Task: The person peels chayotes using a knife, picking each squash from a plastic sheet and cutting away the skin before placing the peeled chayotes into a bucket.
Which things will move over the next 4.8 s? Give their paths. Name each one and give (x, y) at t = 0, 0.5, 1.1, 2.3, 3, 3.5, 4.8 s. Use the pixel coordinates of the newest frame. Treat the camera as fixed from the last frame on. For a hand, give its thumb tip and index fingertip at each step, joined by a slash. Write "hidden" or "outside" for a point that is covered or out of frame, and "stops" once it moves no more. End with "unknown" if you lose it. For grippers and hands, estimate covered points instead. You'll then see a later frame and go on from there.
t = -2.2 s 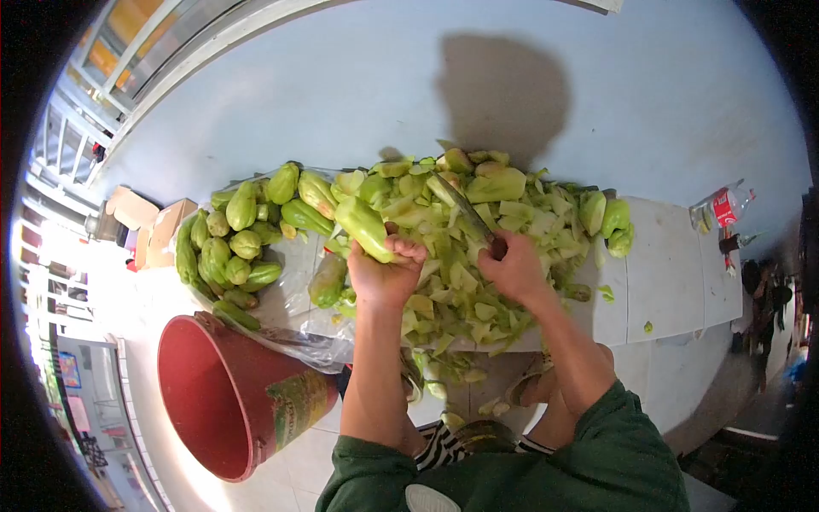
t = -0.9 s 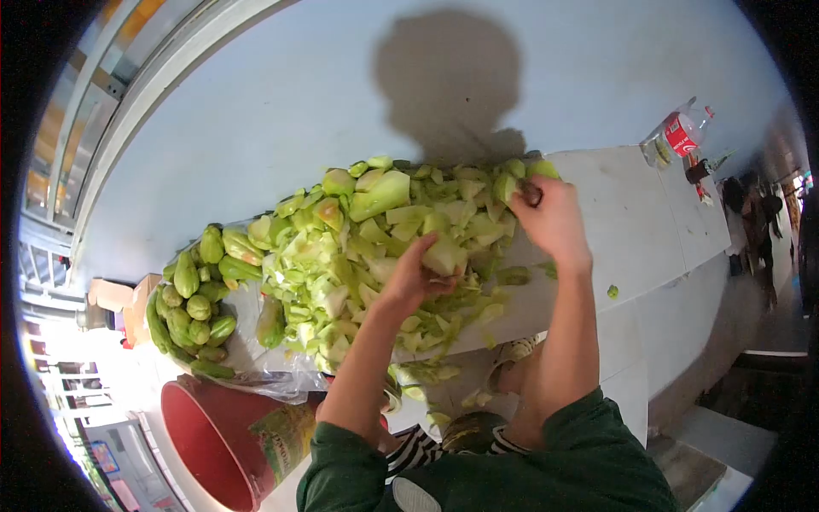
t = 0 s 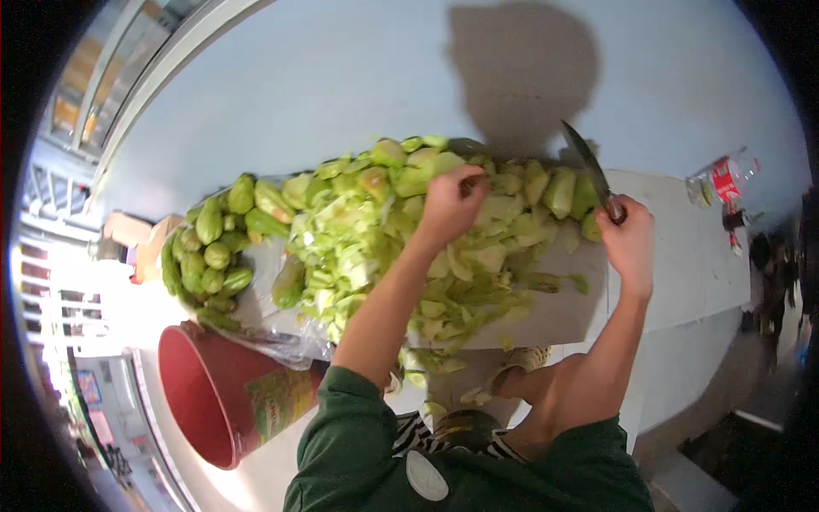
cleaver with striped blade: (591, 169) (523, 172) (487, 168) (381, 265) (339, 292) (404, 195) (391, 190)
yellowish ridged chayote: (271, 201) (271, 201) (272, 200) (344, 286) (329, 240) (324, 255) (299, 253)
left hand: (480, 184)/(476, 175) (268, 211)/(253, 211) (276, 192)/(260, 210) (346, 304)/(343, 254) (336, 264)/(321, 225) (333, 277)/(330, 237) (293, 263)/(297, 229)
right hand: (603, 212)/(611, 218) (542, 210)/(556, 215) (506, 200)/(525, 207) (416, 294)/(422, 279) (378, 303)/(377, 289) (429, 231)/(440, 220) (408, 230)/(424, 230)

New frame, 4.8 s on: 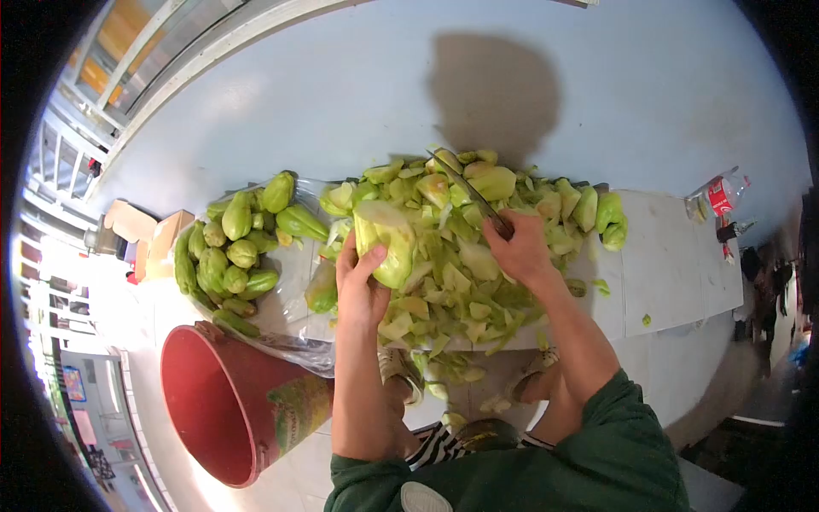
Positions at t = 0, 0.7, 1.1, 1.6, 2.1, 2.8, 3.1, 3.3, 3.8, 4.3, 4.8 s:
cleaver with striped blade: (470, 192) (439, 225) (449, 225) (447, 227) (443, 241) (453, 211) (456, 205) (457, 207) (483, 197) (496, 201) (473, 210)
yellowish ridged chayote: (385, 242) (392, 248) (380, 247) (357, 245) (377, 260) (388, 261) (377, 262) (367, 260) (319, 277) (288, 295) (289, 290)
left hand: (390, 248)/(381, 219) (414, 259)/(383, 227) (401, 255)/(358, 222) (327, 239)/(353, 220) (339, 240)/(372, 226) (358, 239)/(390, 233) (345, 238)/(383, 231) (341, 238)/(363, 232) (333, 270)/(315, 267) (300, 293)/(273, 290) (294, 291)/(275, 288)
right hand: (485, 229)/(496, 229) (469, 252)/(478, 244) (475, 254)/(487, 248) (472, 253)/(484, 248) (470, 266)/(481, 259) (481, 239)/(490, 236) (480, 234)/(492, 229) (480, 235)/(490, 230) (506, 227)/(517, 228) (517, 228)/(529, 230) (496, 233)/(508, 233)

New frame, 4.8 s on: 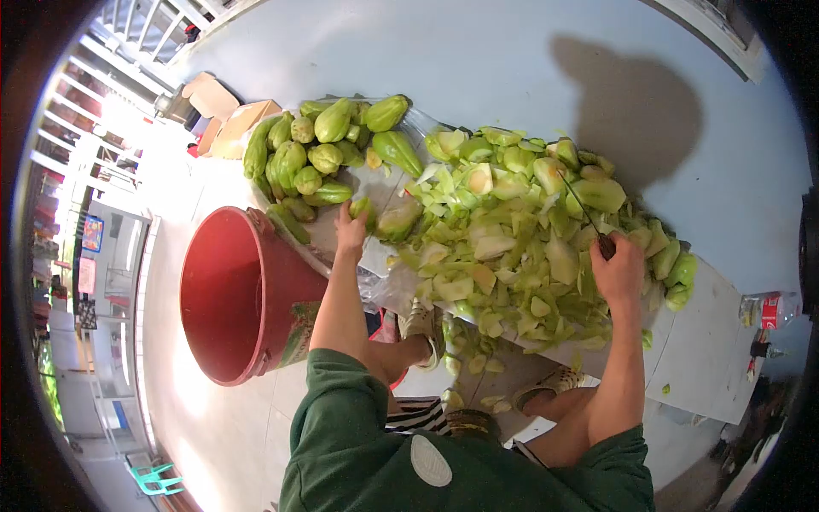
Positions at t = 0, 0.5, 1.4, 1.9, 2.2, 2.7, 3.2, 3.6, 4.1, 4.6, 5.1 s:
cleaver with striped blade: (584, 210) (579, 210) (576, 246) (555, 252) (523, 265) (503, 258) (532, 225) (554, 220) (556, 200) (527, 230) (533, 224)
long green chayote: (288, 223) (283, 209) (348, 200) (513, 249) (528, 206) (534, 199) (532, 219) (536, 216) (525, 195) (505, 194) (511, 200)
left hand: (364, 214)/(345, 204) (304, 214)/(295, 199) (336, 201)/(342, 193) (454, 216)/(488, 209) (466, 187)/(500, 189) (478, 195)/(501, 193) (484, 192)/(506, 193) (490, 188)/(518, 199) (475, 175)/(514, 183) (466, 178)/(495, 180) (464, 183)/(491, 183)
right hand: (596, 242)/(605, 246) (592, 243)/(603, 246) (572, 254)/(585, 253) (567, 287)/(583, 281) (552, 292)/(565, 282) (533, 269)/(545, 272) (559, 251)/(569, 242) (559, 251)/(570, 244) (569, 229)/(579, 236) (553, 251)/(567, 252) (547, 249)/(559, 248)

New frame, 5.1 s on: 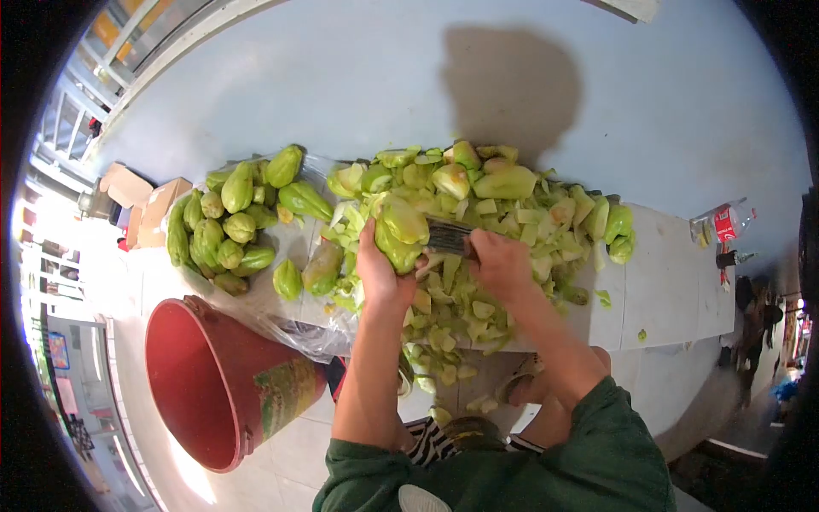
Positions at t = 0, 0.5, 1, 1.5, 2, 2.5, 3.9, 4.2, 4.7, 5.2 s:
cleaver with striped blade: (445, 238) (455, 214) (462, 212) (460, 216) (453, 228) (465, 212) (484, 206) (483, 187) (467, 205) (467, 217)
long green chayote: (399, 236) (395, 232) (390, 226) (376, 207) (415, 231) (376, 219) (386, 220) (380, 218) (354, 228) (293, 272)
left hand: (364, 222)/(392, 212) (372, 213)/(405, 209) (362, 211)/(400, 201) (393, 217)/(374, 197) (436, 249)/(412, 212) (360, 252)/(368, 195) (360, 244)/(383, 188) (346, 228)/(371, 202) (329, 217)/(359, 211) (312, 267)/(285, 258)
right hand: (466, 257)/(477, 253) (476, 241)/(488, 238) (483, 235)/(495, 230) (482, 236)/(494, 236) (479, 253)/(490, 246) (486, 238)/(500, 236) (486, 228)/(499, 228) (495, 223)/(505, 232) (481, 236)/(495, 239) (483, 241)/(500, 246)

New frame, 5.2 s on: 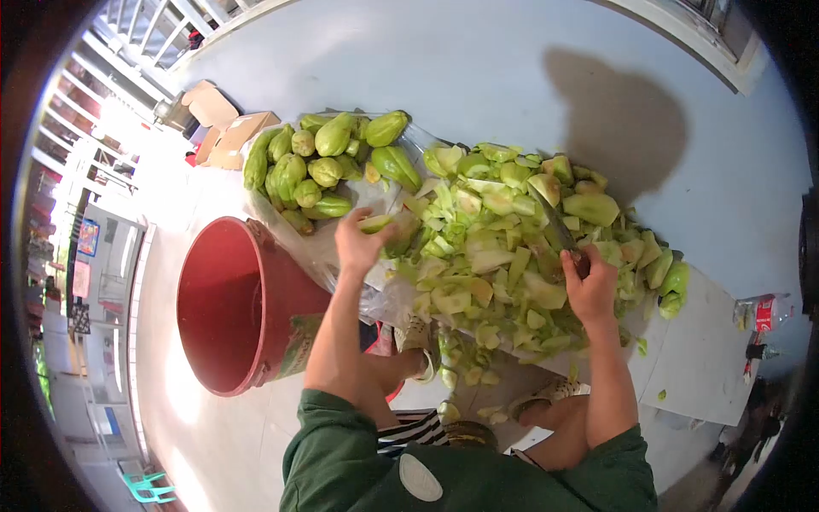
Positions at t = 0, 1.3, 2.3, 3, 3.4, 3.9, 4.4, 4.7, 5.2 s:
cleaver with striped blade: (555, 225) (554, 231) (533, 248) (527, 253) (546, 249) (499, 282) (537, 227) (576, 220) (501, 280)
long green chayote: (375, 225) (371, 249) (363, 259) stops
large green chayote: (386, 128) (386, 128) (386, 128) (378, 125) (448, 197) (493, 244) (481, 239) (477, 228) (510, 236)
left hand: (392, 227)/(366, 212) (371, 247)/(351, 242) (378, 158)/(364, 130) (378, 122)/(366, 116) (452, 194)/(452, 179) (490, 266)/(481, 230) (492, 261)/(476, 220) (499, 251)/(488, 219) (503, 251)/(503, 222)
right hand: (564, 251)/(576, 262) (561, 257)/(575, 266) (553, 278)/(564, 265) (551, 287)/(561, 272) (562, 292)/(570, 281) (531, 306)/(542, 298) (556, 265)/(563, 262) (588, 263)/(598, 258) (532, 320)/(540, 303)

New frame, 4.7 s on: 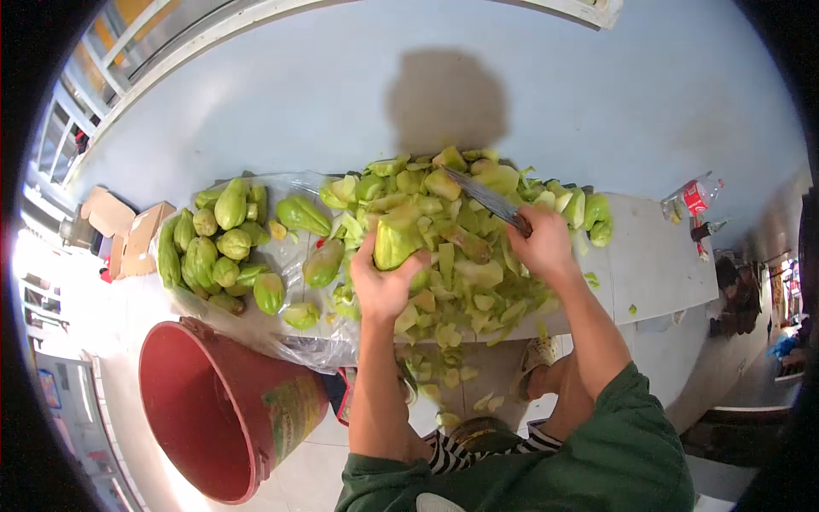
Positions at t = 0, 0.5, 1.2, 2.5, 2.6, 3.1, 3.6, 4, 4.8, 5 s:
cleaver with striped blade: (484, 197) (439, 277) (482, 207) (449, 211) (448, 209) (428, 251) (407, 282) (418, 261) (431, 230) (426, 233)
large green chayote: (398, 241) (431, 236) (402, 244) (391, 256) (387, 265) (361, 278) (385, 250) (385, 252) (375, 257) (385, 273)
left hand: (426, 253)/(403, 229) (430, 252)/(419, 226) (425, 254)/(398, 228) (414, 267)/(386, 242) (404, 263)/(386, 243) (360, 270)/(349, 246) (403, 265)/(373, 234) (416, 279)/(378, 239) (356, 274)/(371, 233) (388, 279)/(382, 235)
right hand: (510, 230)/(517, 222) (484, 300)/(483, 281) (510, 234)/(519, 234) (478, 240)/(488, 236) (475, 235)/(485, 234) (459, 266)/(470, 260) (444, 277)/(458, 280) (449, 278)/(456, 271) (463, 252)/(470, 242) (464, 254)/(474, 245)

